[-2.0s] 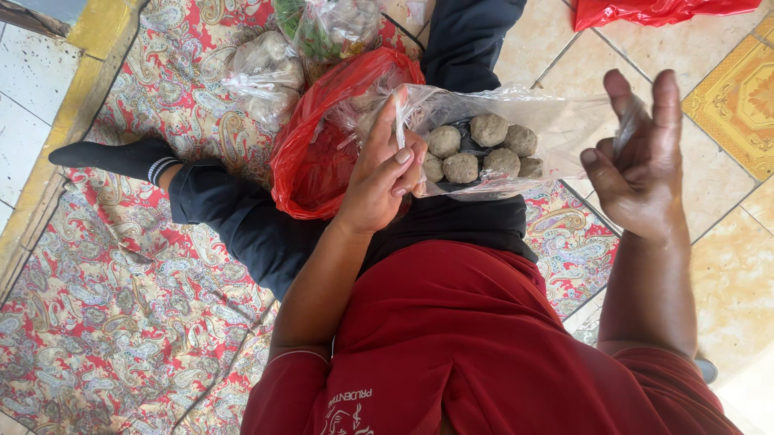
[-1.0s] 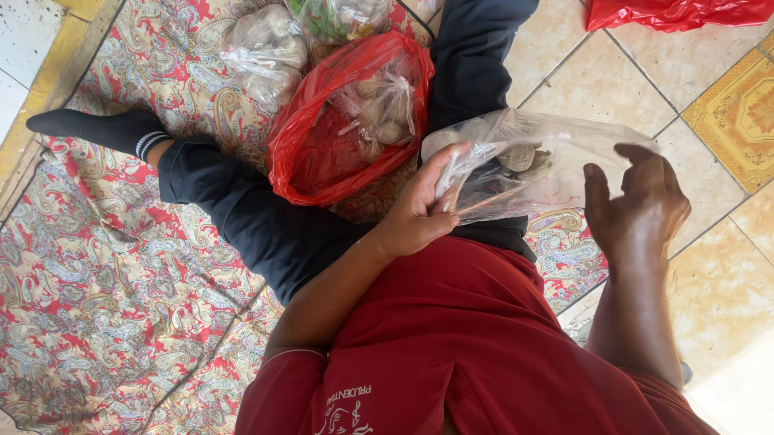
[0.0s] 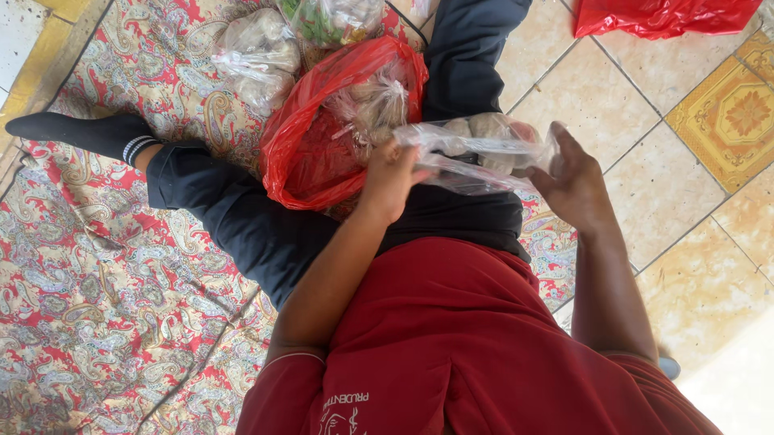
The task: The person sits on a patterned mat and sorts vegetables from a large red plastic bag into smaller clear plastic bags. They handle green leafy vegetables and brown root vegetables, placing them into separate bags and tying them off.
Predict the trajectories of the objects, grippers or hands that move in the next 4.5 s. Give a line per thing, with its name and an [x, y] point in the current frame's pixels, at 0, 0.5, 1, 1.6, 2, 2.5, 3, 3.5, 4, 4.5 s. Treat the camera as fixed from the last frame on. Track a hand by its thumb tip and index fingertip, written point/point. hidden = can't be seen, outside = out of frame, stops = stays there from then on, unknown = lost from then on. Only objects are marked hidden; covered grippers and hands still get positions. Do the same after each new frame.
clear bag of brown balls: [478, 152] [495, 143] [415, 133] [329, 143] [325, 127] [324, 132] [335, 143] [331, 133] [338, 138] [341, 135]
left hand: [415, 144]/[422, 137] [440, 156]/[448, 135] [348, 125]/[356, 138] [282, 151]/[295, 159] [304, 156]/[252, 134] [296, 146]/[297, 143] [290, 142]/[295, 142] [299, 147]/[272, 124] [292, 162]/[271, 146] [287, 144]/[267, 137]
right hand: [531, 175]/[547, 133] [565, 108]/[551, 103] [488, 64]/[471, 92] [341, 95]/[335, 99] [347, 75]/[341, 76] [337, 147]/[324, 125] [351, 159]/[354, 156] [377, 172]/[357, 142] [377, 110]/[367, 85] [383, 104]/[373, 90]

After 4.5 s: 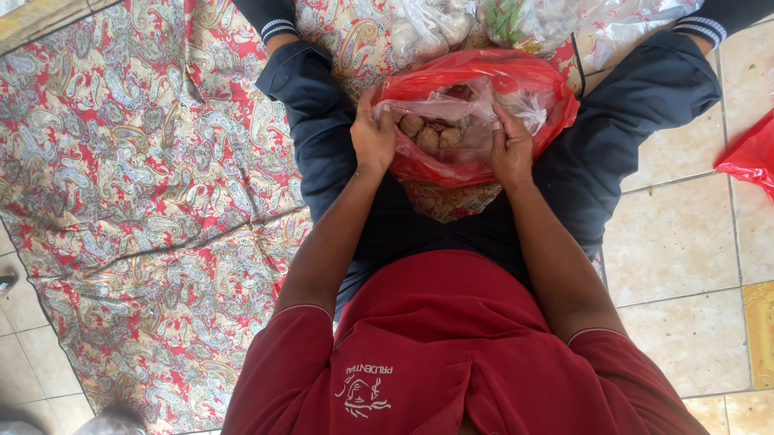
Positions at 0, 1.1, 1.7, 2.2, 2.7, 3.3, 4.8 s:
clear bag of brown balls: [440, 128] [441, 120] [454, 128] [439, 120] [433, 128] [435, 134] [420, 134]
left hand: [385, 108]/[371, 90] [396, 116]/[412, 77] [430, 103]/[428, 97] [417, 55]/[415, 50] [394, 102]/[381, 74] [390, 111]/[387, 96] [450, 199]/[457, 188]
right hand: [496, 123]/[494, 105] [441, 191]/[444, 159] [438, 191]/[428, 183] [429, 198]/[429, 187] [465, 162]/[456, 151] outside [395, 122]/[402, 110]

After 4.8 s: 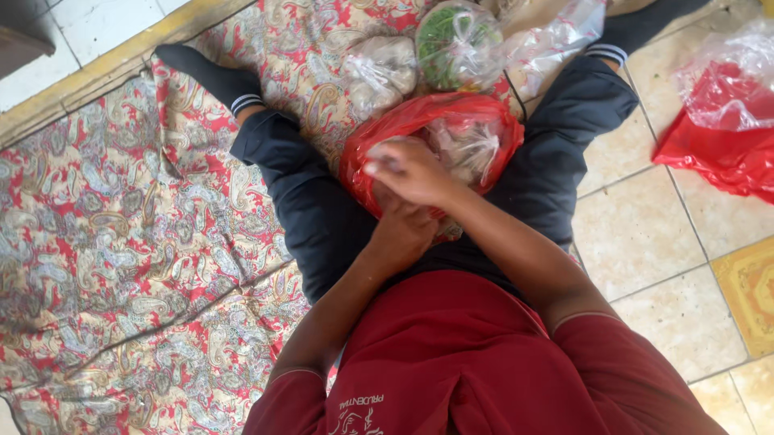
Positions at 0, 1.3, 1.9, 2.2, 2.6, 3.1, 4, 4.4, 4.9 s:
clear bag of brown balls: [397, 179] [418, 171] [424, 168] [416, 177] [409, 168] [411, 166] [416, 167] [418, 164] [422, 165]
left hand: [431, 234]/[435, 223] [406, 171]/[416, 160] [414, 183]/[414, 168] [388, 184]/[367, 151] [366, 169]/[351, 147] [388, 174]/[388, 183] [414, 192]/[413, 191] [389, 168]/[397, 178] [377, 155]/[394, 160]
right hand: [374, 170]/[379, 160] [424, 194]/[421, 181] [422, 187]/[420, 186] [431, 156]/[427, 160] [419, 154]/[413, 154] [403, 189]/[398, 187] [422, 173]/[413, 175] [402, 190]/[393, 179] [406, 178]/[399, 180]

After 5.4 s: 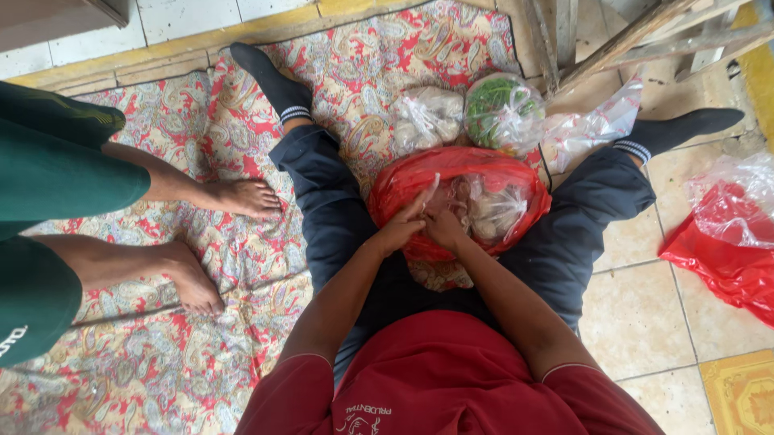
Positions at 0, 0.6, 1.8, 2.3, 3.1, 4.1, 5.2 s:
clear bag of brown balls: [445, 202] [434, 212] [427, 209] stops
clear bag of leafy greens: [503, 112] [503, 112] [503, 112] [503, 112] [503, 112] [505, 127] [557, 324]
left hand: [420, 221]/[424, 189] [409, 224]/[415, 207] [382, 197]/[375, 186] [391, 181]/[371, 161] [434, 130]/[410, 113] [333, 199]/[300, 176] [488, 256]/[491, 239]
right hand: [422, 216]/[419, 216] [423, 235]/[421, 221] [535, 217]/[529, 213] [586, 238]/[598, 229] [611, 224]/[617, 220] [514, 119]/[526, 115] [519, 383]/[535, 381]

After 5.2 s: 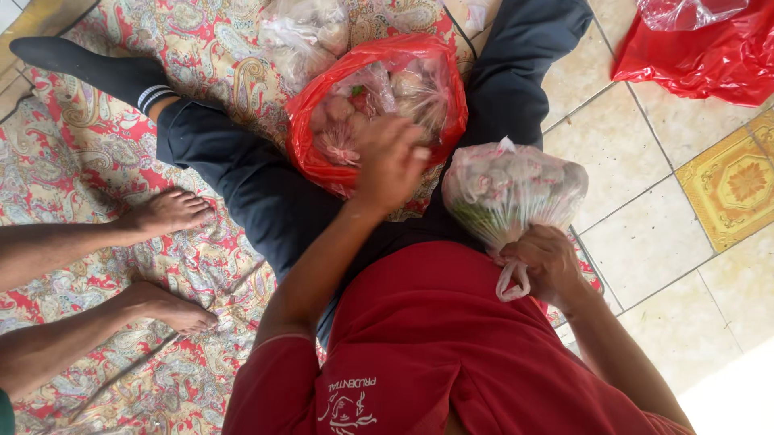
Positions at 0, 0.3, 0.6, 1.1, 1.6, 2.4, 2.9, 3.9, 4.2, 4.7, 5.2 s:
clear bag of leafy greens: [513, 193] [524, 201] [530, 202] [532, 197] [523, 166] [586, 124] stops
large open red plastic bag: [377, 112] [377, 112] [377, 112] [377, 112] [377, 112] [377, 112] [377, 112] [364, 131] [368, 135] [366, 128] [372, 135]
left hand: [419, 154]/[414, 136] [503, 182]/[512, 146] [508, 204]/[520, 154] [514, 197]/[505, 161] [404, 169]/[406, 152] [250, 192]/[226, 187] [245, 188]/[224, 186] [357, 176]/[344, 158] [381, 201]/[381, 175] [378, 193]/[377, 172] [375, 134]/[369, 92]
right hand: [498, 265]/[510, 258] [509, 280]/[506, 263] [508, 274]/[503, 261] [502, 271]/[509, 255] [569, 184]/[573, 182] [494, 2]/outside outside [444, 122]/[464, 85] [444, 141]/[452, 117] [449, 117]/[451, 100] [487, 133]/[501, 115]

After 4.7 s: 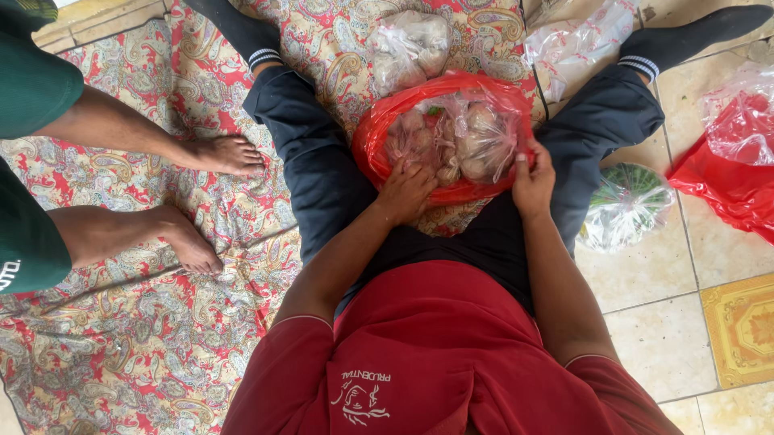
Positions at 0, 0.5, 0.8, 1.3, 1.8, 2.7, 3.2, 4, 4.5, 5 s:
clear bag of brown balls: [414, 143] [414, 143] [414, 143] [414, 143] [412, 146] [426, 153] stops
knotted clear bag of pale balls: [409, 51] [409, 51] [409, 51] [409, 51] [409, 51] [409, 51] [425, 54] [481, 54] [462, 151] [440, 148]
small clear plastic packet: [455, 115] [455, 115] [456, 128] [452, 173] [452, 173] hidden hidden hidden hidden hidden
left hand: [427, 202]/[432, 182] [442, 149]/[453, 109] [447, 118]/[448, 108] [433, 182]/[437, 167] [441, 159]/[445, 150] [314, 156]/[279, 120] [322, 150]/[303, 139] [327, 140]/[312, 141] [336, 147]/[327, 150] [348, 153]/[330, 141]
right hand: [518, 156]/[525, 141] [552, 181]/[571, 169] [549, 180]/[572, 169] [542, 178]/[563, 167] [544, 180]/[562, 170] [544, 172]/[561, 158] [421, 50]/[430, 14] [505, 64]/[507, 58] [481, 155]/[475, 152] [461, 178]/[462, 157]

